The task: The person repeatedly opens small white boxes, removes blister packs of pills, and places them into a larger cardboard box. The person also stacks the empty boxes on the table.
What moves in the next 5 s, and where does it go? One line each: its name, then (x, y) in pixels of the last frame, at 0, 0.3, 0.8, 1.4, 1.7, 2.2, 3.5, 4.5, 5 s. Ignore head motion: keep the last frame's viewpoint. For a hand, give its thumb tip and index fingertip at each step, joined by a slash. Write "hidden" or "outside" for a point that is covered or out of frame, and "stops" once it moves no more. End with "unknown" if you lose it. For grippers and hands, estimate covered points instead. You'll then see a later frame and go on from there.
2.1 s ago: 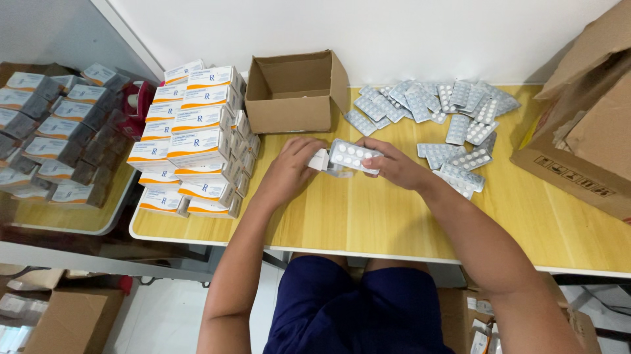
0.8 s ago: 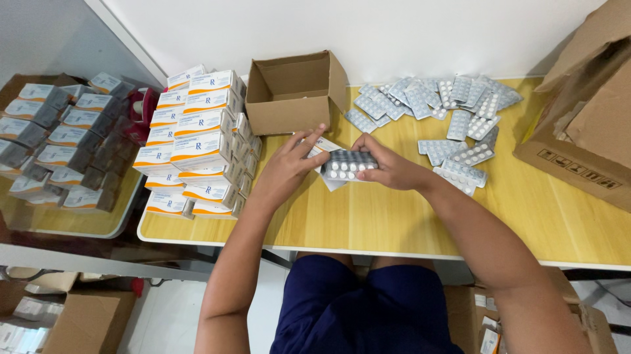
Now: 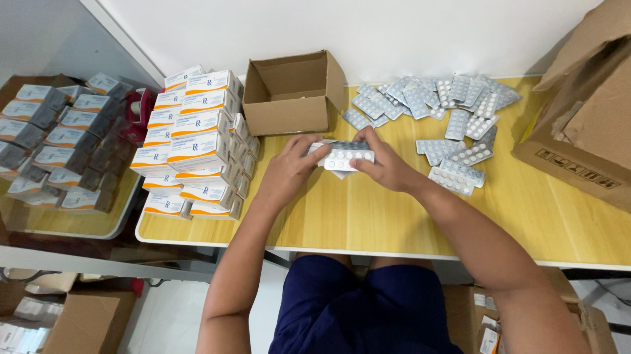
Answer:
white and orange medicine box: (320, 151) (322, 150) (324, 152) (326, 149) (349, 158) (358, 139) (365, 145) stops
stack of pill blister packs: (349, 157) (352, 153) (353, 153) (357, 152) (363, 151) (364, 131) (363, 138) stops
left hand: (313, 165)/(329, 146) (317, 162)/(326, 147) (321, 165)/(337, 158) (322, 163)/(339, 154) (343, 169)/(353, 141) (360, 146)/(350, 121) (359, 150)/(356, 130) stops
right hand: (350, 161)/(356, 145) (349, 156)/(358, 142) (353, 152)/(358, 148) (353, 154)/(357, 137) (356, 150)/(357, 123) (358, 152)/(356, 112) (372, 136)/(380, 125) (366, 141)/(371, 124) (366, 141)/(371, 125)

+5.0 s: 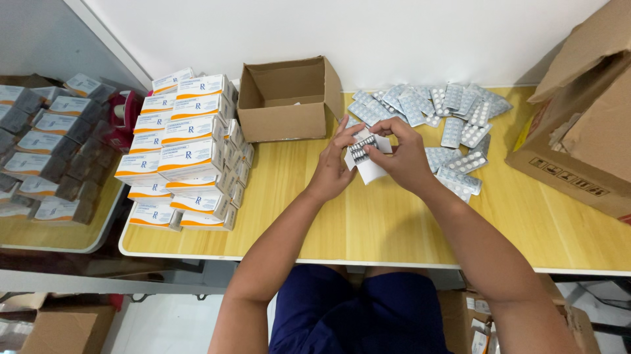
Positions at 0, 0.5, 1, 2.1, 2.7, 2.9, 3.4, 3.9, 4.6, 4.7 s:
white and orange medicine box: (364, 153) (365, 155) (365, 154) (347, 137) (352, 139) (353, 146) (349, 150) (349, 152) (351, 151) (350, 146)
stack of pill blister packs: (362, 148) (364, 150) (365, 149) (350, 135) (355, 138) (355, 148) (354, 150) hidden hidden hidden
left hand: (358, 160)/(354, 141) (360, 162)/(356, 142) (361, 161)/(357, 139) (363, 146)/(334, 125) (368, 149)/(343, 132) (368, 147)/(348, 140) (370, 152)/(347, 141) (371, 156)/(346, 130) (372, 162)/(352, 131) (372, 162)/(351, 131)
right hand: (365, 148)/(371, 132) (363, 153)/(374, 135) (363, 156)/(376, 135) (355, 149)/(361, 128) (369, 136)/(370, 129) (374, 129)/(376, 126) (367, 138)/(368, 132) (363, 149)/(363, 143) (356, 148)/(358, 143) (355, 153)/(357, 145)

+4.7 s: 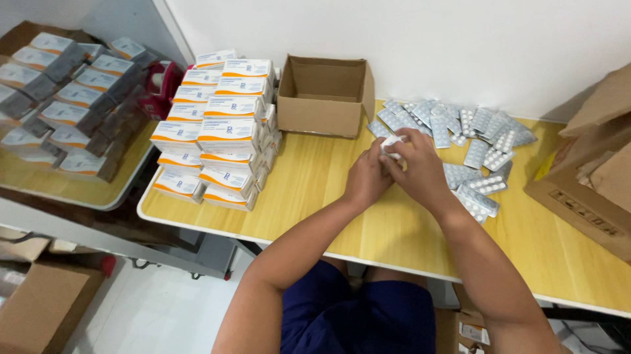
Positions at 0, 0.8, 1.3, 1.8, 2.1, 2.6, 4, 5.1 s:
white and orange medicine box: (390, 148) (154, 53) (170, 64) (169, 74) stops
left hand: (397, 171)/(383, 138) (173, 70)/(168, 30) (183, 74)/(192, 47) (201, 69)/(211, 38) (285, 81)/(312, 55) (427, 213)/(443, 191) outside outside
right hand: (387, 159)/(390, 151) (377, 157)/(377, 140) (334, 160)/(331, 146) (317, 159)/(311, 143) (343, 157)/(339, 142) (464, 198)/(466, 190) outside outside

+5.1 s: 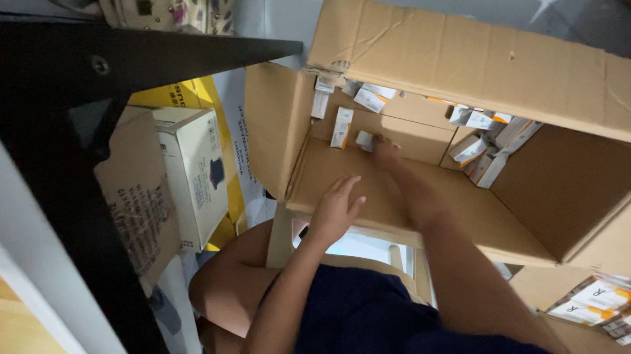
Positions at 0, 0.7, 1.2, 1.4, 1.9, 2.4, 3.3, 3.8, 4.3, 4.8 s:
white and orange medicine box: (367, 142) (318, 182) (314, 223) (299, 274) outside outside outside stops
white and orange medicine box: hidden hidden (343, 148) (336, 172) (224, 280) (88, 323) (36, 291) stops
left hand: (363, 198)/(355, 175) (332, 192)/(311, 165) (327, 232)/(301, 202) (317, 272)/(278, 245) outside outside outside outside outside outside
right hand: (366, 148)/(369, 135) (360, 121)/(379, 103) (343, 158)/(346, 156) (343, 176)/(335, 181) (225, 332)/(212, 277) outside outside outside outside outside

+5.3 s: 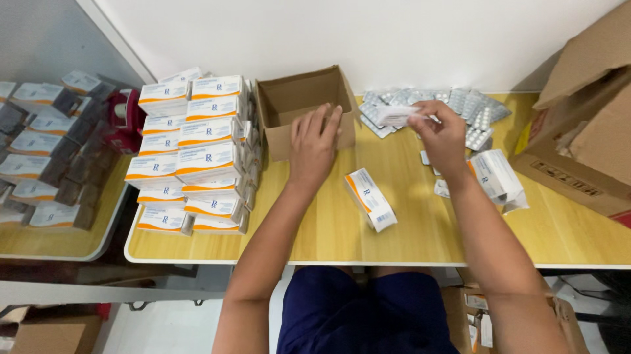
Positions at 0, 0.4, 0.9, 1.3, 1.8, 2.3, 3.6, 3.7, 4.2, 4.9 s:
white and orange medicine box: (371, 199) (371, 199) (371, 199) (371, 199) (371, 199) (372, 201) (356, 161) (357, 161) (357, 161) (322, 180)
white and orange medicine box: (495, 176) (495, 176) (495, 176) (495, 176) (495, 176) (495, 176) (495, 176) (495, 176) (495, 176) (483, 170)
folded paper leaflet: (397, 116) (381, 133) (370, 138) (371, 138) (372, 145) (423, 112) (405, 179) (403, 175) (394, 166) hidden
left hand: (336, 133)/(337, 111) (373, 126)/(366, 111) (370, 129)/(363, 111) (372, 132)/(366, 110) (367, 136)/(364, 125) (368, 232)/(386, 194) (361, 144)/(362, 148) (364, 146)/(363, 152) (361, 147)/(362, 155) (329, 196)/(325, 163)
right hand: (409, 117)/(413, 116) (382, 148)/(387, 143) (387, 142)/(383, 142) (389, 143)/(384, 144) (378, 158)/(383, 135) (427, 113)/(419, 118) (381, 179)/(384, 174) (383, 174)/(384, 167) (378, 166)/(385, 155) (473, 184)/(493, 155)

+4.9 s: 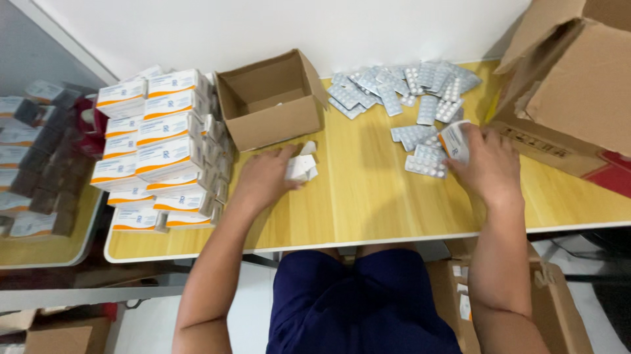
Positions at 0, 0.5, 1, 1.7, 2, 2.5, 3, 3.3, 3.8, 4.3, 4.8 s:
white and orange medicine box: (298, 167) (275, 165) stops
white and orange medicine box: (457, 143) (505, 156) (507, 161) stops
bunch of pill blister packs: (427, 161) (427, 161) (391, 130) (343, 133) (341, 131) (340, 129) (334, 123) (335, 118) (345, 133) stops
silver blister pack of white pills: (434, 142) (434, 142) (434, 142) (434, 142) (434, 142) (434, 142) (434, 142) (407, 130) (396, 119) (356, 136) hidden
silver blister pack: (410, 133) (410, 133) (410, 133) (410, 133) (410, 133) (410, 133) (410, 133) (410, 133) (410, 133) (410, 133) (366, 126)
left hand: (300, 182)/(293, 150) (354, 172)/(347, 149) (374, 137)/(361, 129) (326, 113)/(346, 114) (330, 112)/(348, 107) (329, 112)/(342, 107) (342, 115)/(348, 112) (342, 112)/(343, 105) (347, 117)/(351, 115) (351, 117)/(357, 120) (355, 120)/(352, 117)
right hand: (445, 158)/(463, 126) (483, 170)/(496, 153) (391, 133)/(397, 124) (361, 149)/(360, 139) (357, 135)/(363, 130) (354, 136)/(361, 133) (359, 141)/(357, 129) (416, 137)/(426, 117) (385, 139)/(389, 123) (367, 142)/(366, 128) (369, 132)/(372, 129)

